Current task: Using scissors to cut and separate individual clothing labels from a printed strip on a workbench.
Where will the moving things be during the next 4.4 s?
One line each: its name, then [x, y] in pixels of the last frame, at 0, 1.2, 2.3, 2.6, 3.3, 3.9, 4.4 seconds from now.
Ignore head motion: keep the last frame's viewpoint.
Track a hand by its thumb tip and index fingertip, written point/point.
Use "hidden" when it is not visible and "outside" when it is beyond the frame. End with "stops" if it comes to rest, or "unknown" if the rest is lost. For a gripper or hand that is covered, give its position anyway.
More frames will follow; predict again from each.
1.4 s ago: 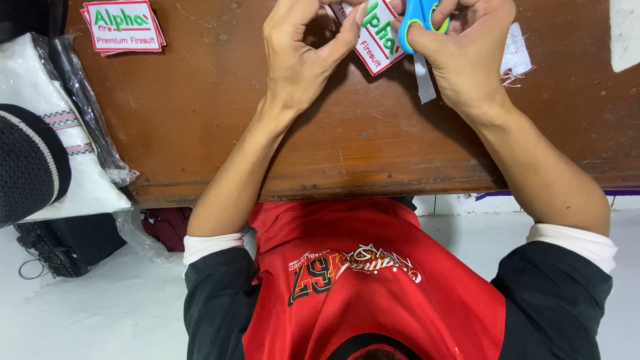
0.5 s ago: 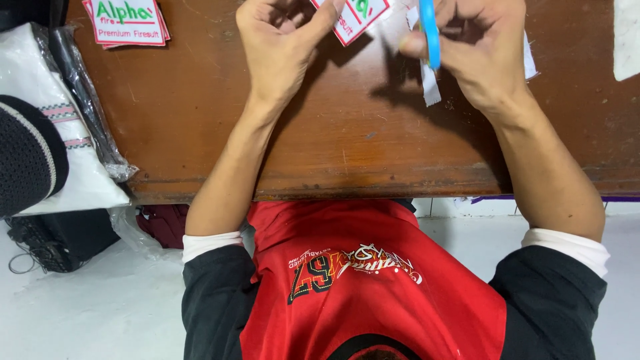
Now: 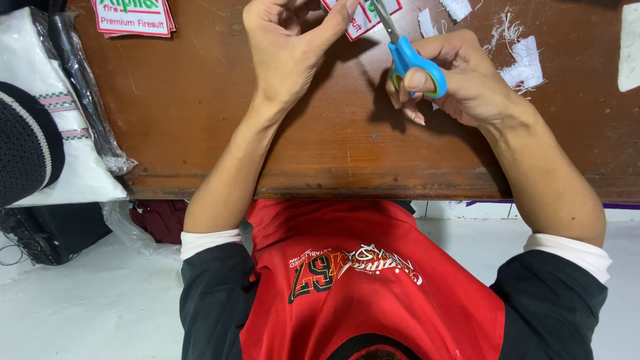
blue-handled scissors: [397, 42] [395, 38] [386, 35] [385, 36] [387, 37] [378, 50] [387, 45]
left hand: outside/[340, 3] outside/[340, 5] outside/[334, 11] outside/[322, 16] outside/[339, 10] outside/[332, 3] unknown
right hand: [406, 82]/[403, 96] [398, 81]/[397, 87] [373, 82]/[400, 65] [371, 85]/[396, 69] [377, 86]/[398, 72] [370, 90]/[408, 66] [381, 90]/[408, 85]

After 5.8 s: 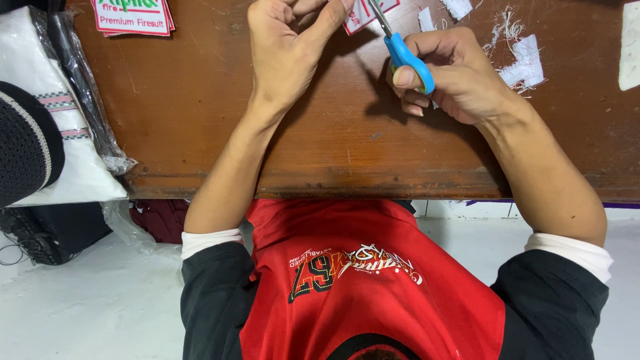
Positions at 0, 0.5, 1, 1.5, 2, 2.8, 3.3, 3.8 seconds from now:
blue-handled scissors: [393, 39] [398, 35] [431, 16] [435, 14] [418, 16] [417, 16] [419, 49] [417, 50]
red-bordered Alpha label: [365, 8] [369, 11] [372, 14] [396, 28] [387, 43] [375, 49] [372, 43] [369, 42]
left hand: outside/[341, 18] outside/[341, 19] [354, 3]/outside [401, 34]/[388, 4] [386, 21]/[386, 27] [379, 19]/[375, 38] [369, 12]/[368, 23] [369, 11]/[361, 25]
right hand: [394, 80]/[412, 88] [393, 80]/[416, 78] [400, 52]/[440, 46] [417, 38]/[461, 42] [417, 58]/[454, 46] [404, 54]/[449, 44] [445, 77]/[474, 58] [448, 73]/[468, 60]

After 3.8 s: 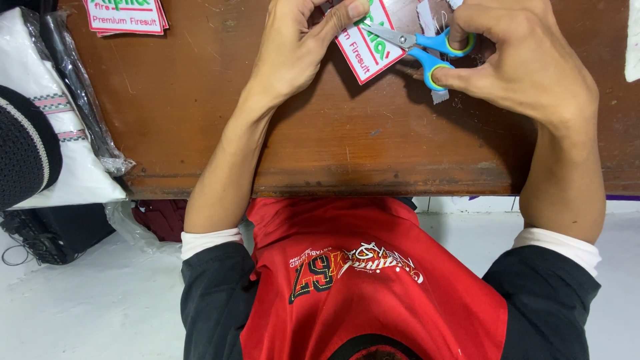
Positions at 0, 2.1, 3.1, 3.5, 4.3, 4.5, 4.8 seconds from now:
blue-handled scissors: [414, 44] [471, 3] [438, 4] stops
red-bordered Alpha label: [364, 37] [427, 10] [410, 20] [408, 20] stops
left hand: [362, 4]/[355, 20] [402, 27]/outside [400, 18]/[403, 7] [401, 24]/[397, 18] [397, 22]/[401, 6] [396, 23]/[398, 11] [391, 14]/[393, 12]
right hand: [446, 68]/[467, 54] [441, 2]/[488, 7] [436, 39]/[464, 41] stops

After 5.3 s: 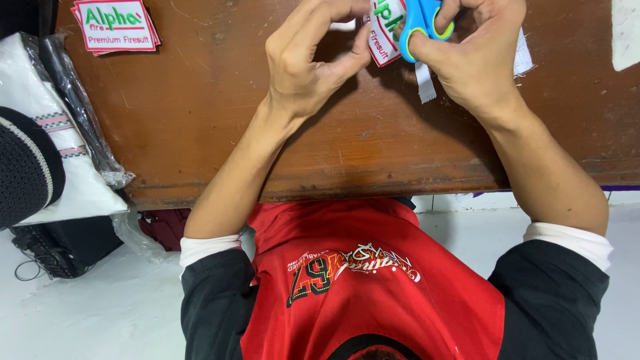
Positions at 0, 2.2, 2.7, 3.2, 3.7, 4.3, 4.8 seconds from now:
blue-handled scissors: [417, 6] [439, 8] [441, 10] [443, 13] [461, 6] [414, 3] [357, 61]
left hand: [367, 24]/[360, 10] [366, 35]/[367, 4] [356, 22]/[349, 4] [336, 9]/[343, 4] outside/[303, 19] unknown
right hand: [410, 36]/[442, 38] [413, 21]/[460, 21] unknown

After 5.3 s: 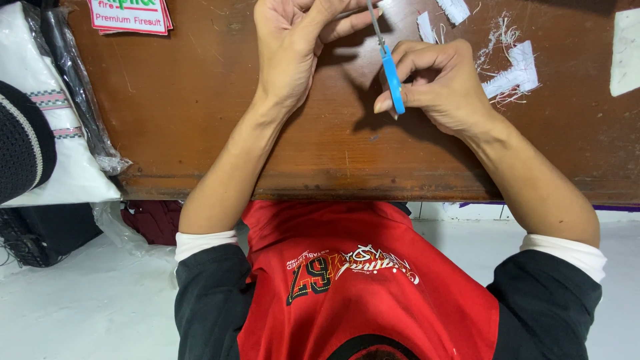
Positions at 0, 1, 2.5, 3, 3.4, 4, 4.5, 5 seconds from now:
red-bordered Alpha label: [365, 1] [374, 4] [374, 3] [372, 4] [371, 4] [375, 10] [371, 7] [370, 6]
left hand: outside [364, 9]/outside [356, 4]/outside [356, 4]/outside [356, 4]/outside [358, 3]/[368, 4] [354, 6]/outside [353, 6]/outside
right hand: [372, 106]/[388, 95] [382, 107]/[377, 106] [388, 106]/[390, 117] [392, 103]/[392, 114] [389, 103]/[391, 111] [385, 101]/[380, 100] [387, 106]/[389, 109] [389, 105]/[395, 111]

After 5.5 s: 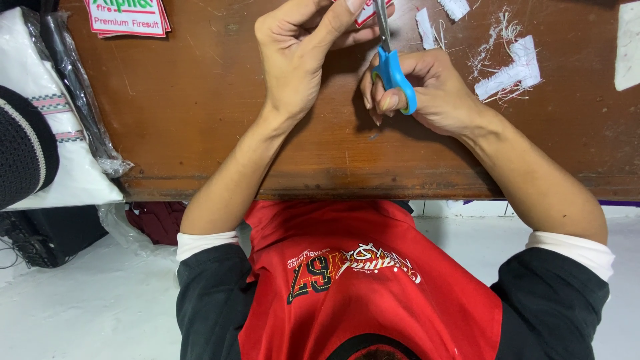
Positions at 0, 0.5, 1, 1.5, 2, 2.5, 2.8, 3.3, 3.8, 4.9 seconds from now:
blue-handled scissors: [387, 53] [389, 55] [391, 55] [383, 68] [388, 46] stops
red-bordered Alpha label: [367, 7] [368, 8] [368, 7] [366, 6] [355, 4] stops
right hand: [382, 104]/[376, 107] [388, 107]/[381, 109] [388, 107]/[396, 115] [377, 122]/[383, 120] [358, 88]/[402, 83] [362, 72]/[415, 74] [365, 67]/[419, 72] [366, 66]/[412, 64] [367, 64]/[421, 70] [363, 77]/[409, 77]

